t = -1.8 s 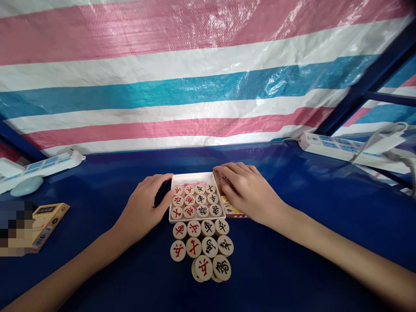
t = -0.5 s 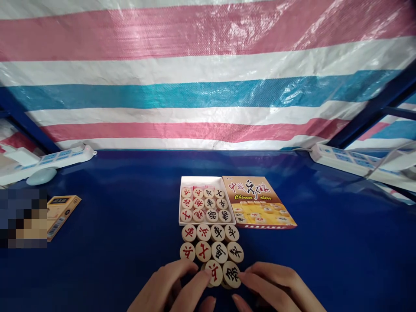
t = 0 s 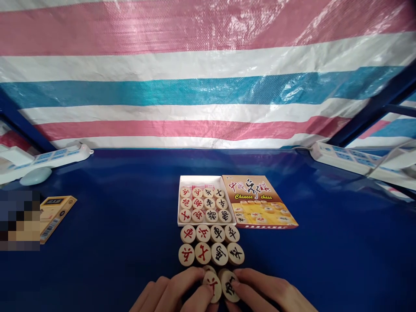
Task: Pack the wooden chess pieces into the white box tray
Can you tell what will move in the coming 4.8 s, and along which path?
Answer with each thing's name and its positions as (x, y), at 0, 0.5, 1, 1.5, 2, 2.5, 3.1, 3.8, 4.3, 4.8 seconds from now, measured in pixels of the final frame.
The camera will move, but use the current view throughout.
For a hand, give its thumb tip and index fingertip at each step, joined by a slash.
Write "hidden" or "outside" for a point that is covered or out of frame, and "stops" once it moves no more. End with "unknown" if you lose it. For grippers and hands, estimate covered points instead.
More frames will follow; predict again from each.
wooden chess piece with red soldier character: hidden (169, 220) (179, 191) (177, 194) (181, 187) (200, 201) (203, 203) (200, 209) (200, 214) (204, 214)
wooden chess piece with black general character: hidden (260, 232) (239, 187) (238, 186) (236, 195) (223, 199) (220, 203) (217, 211) (223, 218) (221, 216)

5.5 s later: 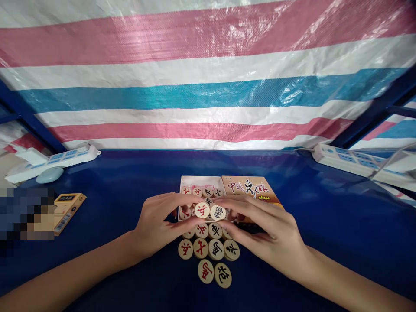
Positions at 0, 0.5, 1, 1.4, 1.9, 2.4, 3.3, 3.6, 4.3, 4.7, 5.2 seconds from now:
wooden chess piece with red soldier character: (202, 211) (204, 213) (203, 212) (203, 212) (201, 210) (188, 178) (187, 183) stops
wooden chess piece with black general character: (218, 212) (220, 211) (218, 213) (218, 212) (218, 210) (221, 176) (214, 183) stops
left hand: (203, 218)/(202, 203) (203, 221)/(204, 204) (202, 221)/(204, 204) (203, 220)/(205, 203) (200, 216)/(203, 201) (188, 181)/(190, 176) (184, 185)/(192, 181) (187, 190)/(194, 178) (179, 185)/(188, 174) (153, 220)/(163, 220) (157, 223)/(159, 234)
right hand: (227, 225)/(219, 206) (228, 222)/(220, 205) (227, 224)/(218, 205) (228, 225)/(218, 206) (228, 222)/(218, 202) (225, 183)/(222, 174) (239, 188)/(224, 180) (237, 194)/(222, 179) (243, 193)/(229, 187) (253, 237)/(243, 230) (249, 243)/(249, 249)

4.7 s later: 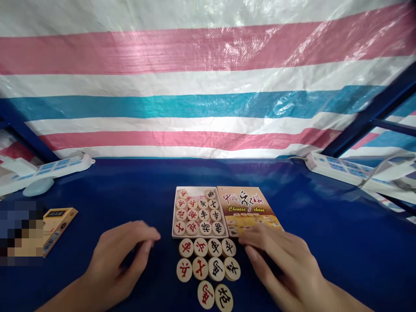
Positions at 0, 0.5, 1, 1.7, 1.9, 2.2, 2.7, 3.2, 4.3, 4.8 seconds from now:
left hand: (149, 238)/(160, 237) (154, 240)/(155, 252) (169, 201)/(172, 190) (175, 217)/(183, 205) (175, 217)/(184, 205) (170, 238)/(180, 234) (186, 284)/(189, 269) (182, 277)/(186, 271) (180, 274)/(189, 268) (178, 271)/(191, 265)
right hand: (253, 253)/(243, 247) (249, 260)/(250, 268) (265, 206)/(264, 219) (243, 196)/(238, 193) (243, 196)/(238, 192) (248, 222)/(242, 215) (236, 280)/(234, 269) (239, 285)/(237, 278) (233, 282)/(236, 276) (233, 283)/(239, 279)

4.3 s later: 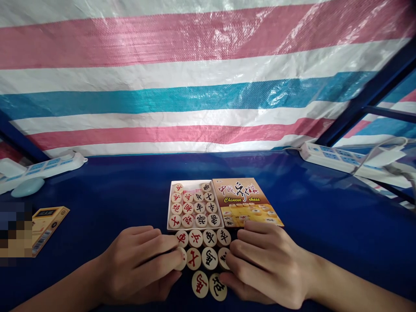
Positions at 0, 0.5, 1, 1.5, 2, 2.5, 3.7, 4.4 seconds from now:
wooden chess piece with red soldier character: (179, 258) (179, 258) (179, 258) (179, 256) (178, 257) (179, 254) (181, 205) (199, 231)
wooden chess piece with black soldier character: (226, 257) (226, 257) (226, 255) (225, 256) (226, 257) (230, 262) (219, 218) (214, 227)
left hand: (173, 267)/(183, 260) (172, 263)/(185, 257) (171, 262)/(189, 248) (173, 262)/(190, 248) (175, 261)/(187, 249) (176, 262)/(184, 252) (179, 208)/(192, 197) (198, 244)/(201, 227)
right hand: (226, 272)/(230, 265) (227, 273)/(233, 268) (229, 274)/(234, 272) (226, 272)/(221, 258) (226, 269)/(219, 254) (227, 273)/(226, 260) (218, 232)/(214, 211) (218, 241)/(210, 217)

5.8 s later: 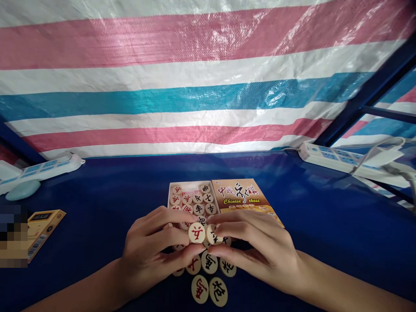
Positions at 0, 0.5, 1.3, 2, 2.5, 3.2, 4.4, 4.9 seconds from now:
left hand: (198, 241)/(193, 249) (196, 241)/(195, 248) (195, 245)/(192, 246) (197, 250)/(187, 249) (197, 243)/(193, 251) (197, 242)/(191, 251) (196, 238)/(193, 245) (196, 238)/(190, 245)
right hand: (218, 254)/(217, 237) (218, 251)/(215, 234) (218, 252)/(213, 226) (218, 250)/(210, 225) (217, 250)/(212, 225) (217, 256)/(210, 229) (216, 247)/(211, 220) (214, 246)/(210, 221)

